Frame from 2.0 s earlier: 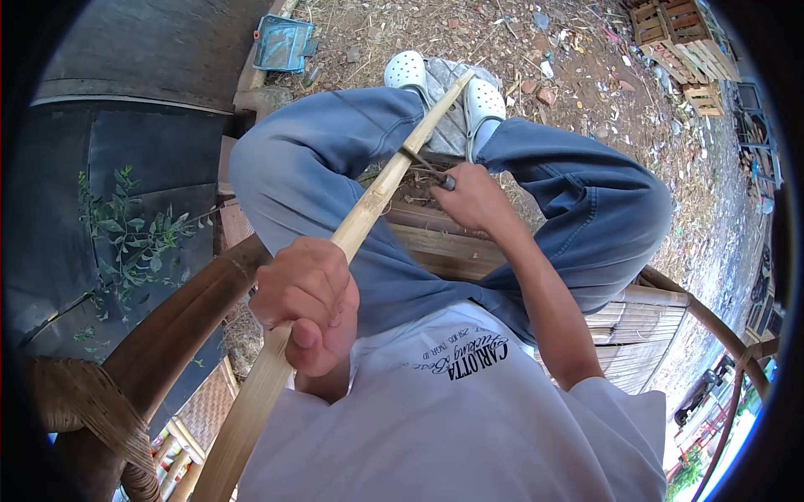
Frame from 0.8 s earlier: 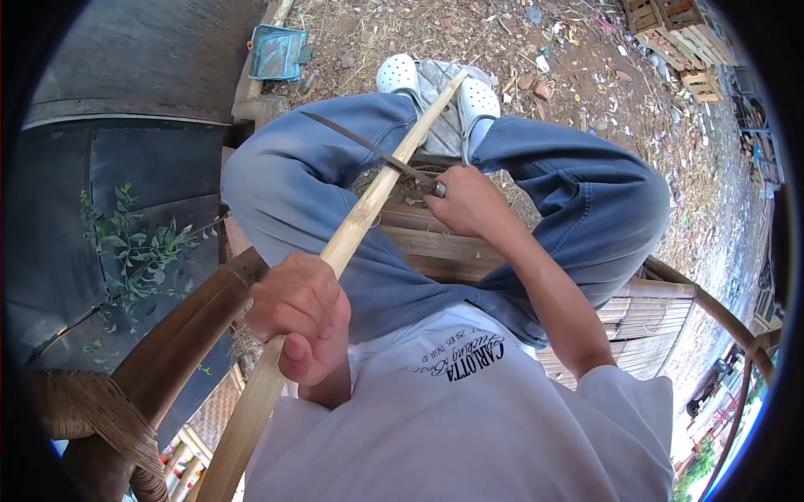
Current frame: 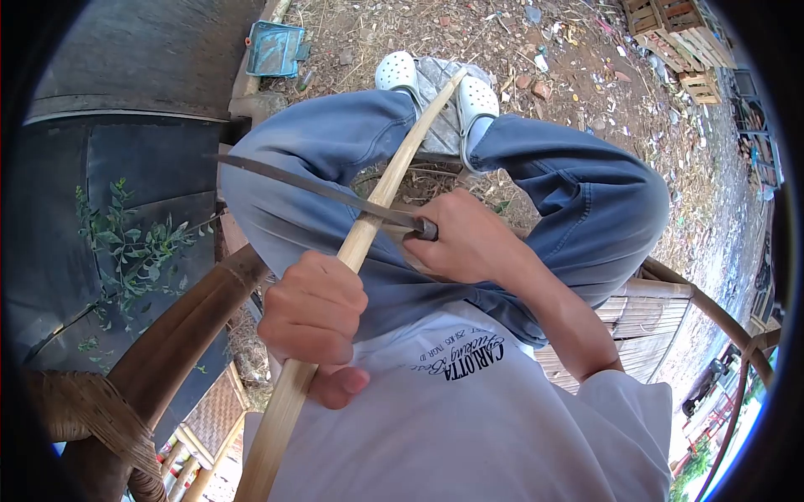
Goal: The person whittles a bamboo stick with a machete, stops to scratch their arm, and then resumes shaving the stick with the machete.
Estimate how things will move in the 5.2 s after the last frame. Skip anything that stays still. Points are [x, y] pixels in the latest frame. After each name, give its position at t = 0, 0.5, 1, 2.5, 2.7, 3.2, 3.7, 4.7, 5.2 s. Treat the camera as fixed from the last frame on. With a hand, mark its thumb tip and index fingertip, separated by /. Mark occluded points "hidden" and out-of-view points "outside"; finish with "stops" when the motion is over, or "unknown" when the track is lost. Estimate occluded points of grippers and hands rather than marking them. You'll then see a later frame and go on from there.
long bamboo stick: [356, 245] [346, 235] [339, 238] [298, 187] [296, 145] [344, 131] [387, 128] [393, 184] [352, 171]
machete with black handle: [339, 196] [401, 136] [385, 132] [387, 119] [402, 121] [472, 103] [465, 89] [438, 131] [406, 149]
left hand: [369, 366]/[331, 343] [327, 352]/[316, 334] [234, 319]/[279, 343] [144, 480]/[198, 376] [116, 425]/[152, 207] [145, 276]/[248, 174] [217, 154]/[252, 213] [207, 258]/[289, 291] [208, 201]/[251, 217]
right hand: [421, 223]/[435, 223] [425, 185]/[441, 190] [405, 183]/[413, 195] [424, 202]/[436, 206] [424, 198]/[436, 201] [458, 164]/[455, 173] [462, 165]/[457, 172] [433, 157]/[438, 166] [415, 168]/[421, 174]

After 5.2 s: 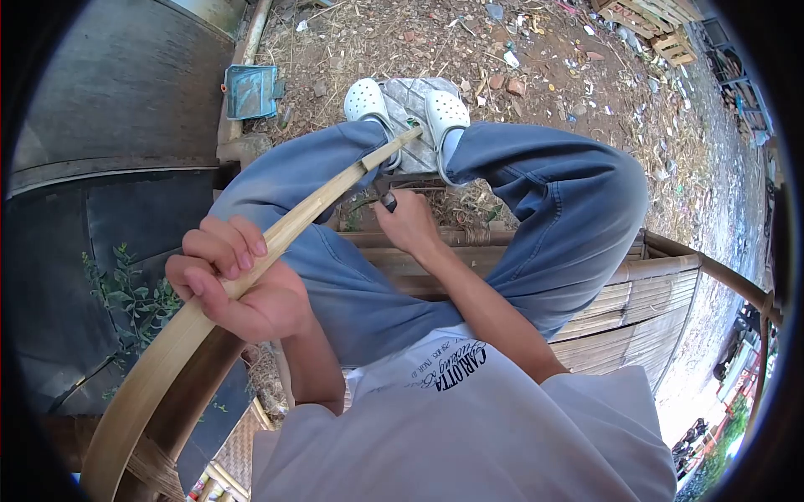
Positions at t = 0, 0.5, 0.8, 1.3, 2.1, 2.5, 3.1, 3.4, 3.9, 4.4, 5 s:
long bamboo stick: [284, 232] [281, 232] [257, 234] [299, 209] [278, 222] [290, 217] [278, 215] [277, 193] [283, 200] [262, 182] [296, 183]
machete with black handle: [373, 179] [400, 161] [375, 168] [342, 161] [398, 172] [370, 158] [416, 155] [417, 158] [428, 164] [411, 149] [373, 151]
left hand: [178, 277]/[215, 280] [179, 263]/[197, 264] [169, 253]/[165, 223] [161, 313]/[191, 240] [133, 289]/[157, 228] [138, 286]/[170, 224] [127, 275]/[159, 219] [116, 237]/[150, 192] [126, 256]/[156, 204] [201, 181]/[175, 152] [147, 223]/[183, 191]
right hand: [384, 196]/[392, 200] [392, 197]/[398, 203] [379, 202]/[392, 207] [376, 214]/[390, 206] [411, 210]/[424, 221] [402, 211]/[415, 221] [414, 190]/[418, 198] [412, 189]/[415, 197] [420, 191]/[422, 202] [405, 184]/[408, 196] [398, 190]/[401, 196]

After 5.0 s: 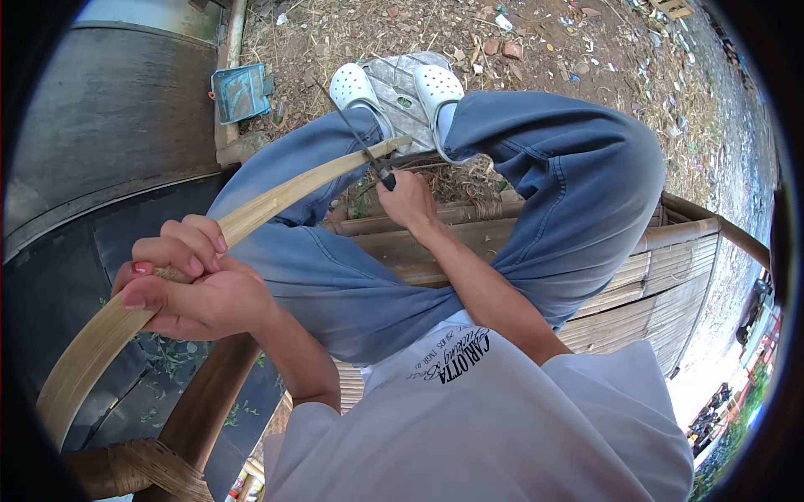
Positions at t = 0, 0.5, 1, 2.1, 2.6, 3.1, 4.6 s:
long bamboo stick: [247, 217] [263, 210] [262, 189] [250, 176] [249, 180] [249, 184] [254, 153]
machete with black handle: [361, 141] [393, 141] [390, 138] [380, 147] [358, 115] [406, 158] [396, 133]
left hand: [116, 296]/[144, 251] [129, 288]/[163, 243] [123, 355]/[151, 245] [85, 305]/[136, 193] [79, 292]/[137, 193] [74, 290]/[140, 190] [107, 217]/[156, 132]

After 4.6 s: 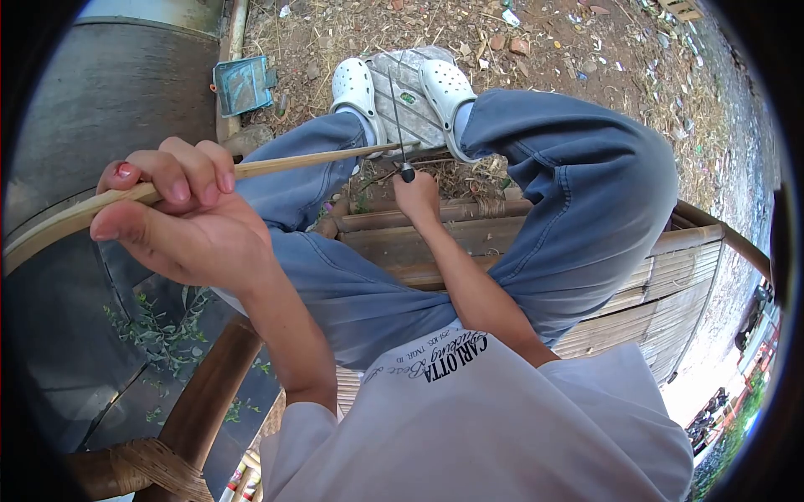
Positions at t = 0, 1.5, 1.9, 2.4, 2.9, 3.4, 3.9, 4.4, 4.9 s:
long bamboo stick: [246, 169] [221, 125] [215, 125] [210, 126] [205, 125] [200, 156] [197, 144] [207, 128] [198, 139]
machete with black handle: [400, 132] [396, 126] [388, 135] [394, 121] [397, 148] [403, 107] [409, 159] [426, 88] [409, 152]
left hand: [97, 247]/[142, 150] [273, 113]/[304, 114] [255, 106]/[287, 104] [264, 99]/[283, 101] [271, 99]/[285, 100] [237, 129]/[256, 119] [259, 117]/[277, 110] [261, 127]/[294, 107] [253, 132]/[284, 115]
right hand: [396, 170]/[401, 178] [403, 164]/[408, 172] [390, 165]/[395, 171] [393, 160]/[396, 168] [397, 178]/[400, 183] [399, 159]/[403, 171] [403, 188]/[410, 198] [408, 149]/[412, 160] [407, 177]/[414, 187]

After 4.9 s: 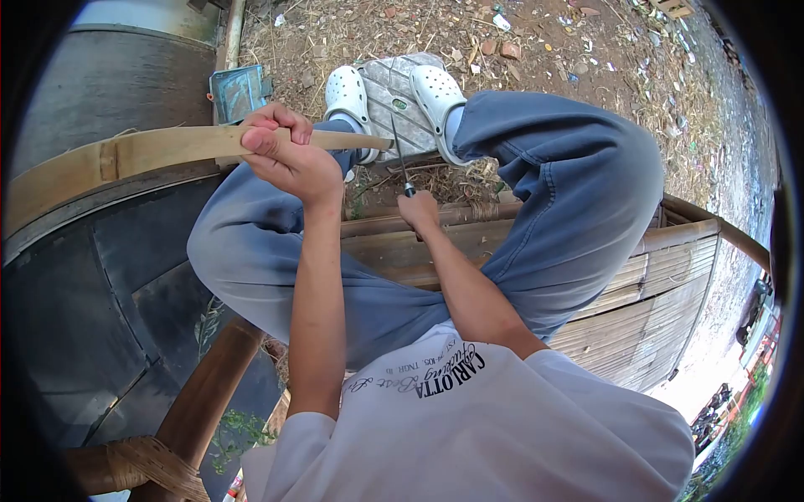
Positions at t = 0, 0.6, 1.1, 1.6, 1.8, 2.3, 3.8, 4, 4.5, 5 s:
long bamboo stick: [195, 143] [188, 130] [141, 93] outside outside outside [565, 2] [505, 0] [339, 39] [348, 6]
machete with black handle: [401, 157] [383, 150] [402, 97] [442, 26] outside outside hidden hidden outside [327, 102]
left hand: [246, 136]/[275, 120] [251, 125]/[279, 115] [236, 105]/[265, 79] [312, 73]/[336, 66] [365, 105]/[382, 99] [401, 135]/[394, 119] [371, 129]/[356, 119] [280, 171]/[261, 157] [291, 220]/[289, 224] [331, 186]/[332, 195]
right hand: [399, 181]/[406, 191] [387, 177]/[395, 189] [389, 144]/[396, 158] [400, 101]/[408, 115] [407, 62]/[410, 70] outside unknown

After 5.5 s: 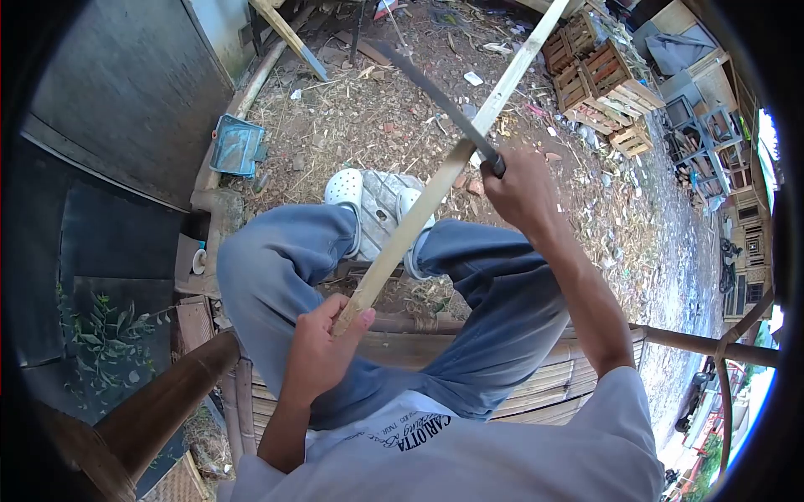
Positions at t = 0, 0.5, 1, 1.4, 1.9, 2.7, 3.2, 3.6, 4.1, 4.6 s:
long bamboo stick: [446, 176] [439, 154] [418, 173] [409, 179] [413, 182] [403, 175] [427, 173] [399, 149] [426, 152] [428, 140]
machete with black handle: [446, 107] [375, 248] [465, 105] [438, 104] [366, 215] [471, 79] [413, 118] [533, 62] [504, 78] [321, 250]
left hand: [369, 304]/[358, 312] [348, 337]/[339, 348] [341, 350]/[327, 356] [334, 358]/[320, 365] [342, 346]/[328, 350] [338, 312]/[322, 309] [337, 339]/[325, 333] [309, 329]/[300, 325] [336, 298]/[317, 297] [354, 273]/[346, 293]
right hand: [478, 182]/[488, 184] [465, 246]/[472, 237] [507, 172]/[512, 174] [477, 178]/[483, 176] [450, 234]/[461, 228] [495, 146]/[504, 154] [476, 171]/[483, 174] [509, 67]/[501, 90] [454, 116]/[462, 128] [408, 267]/[419, 250]

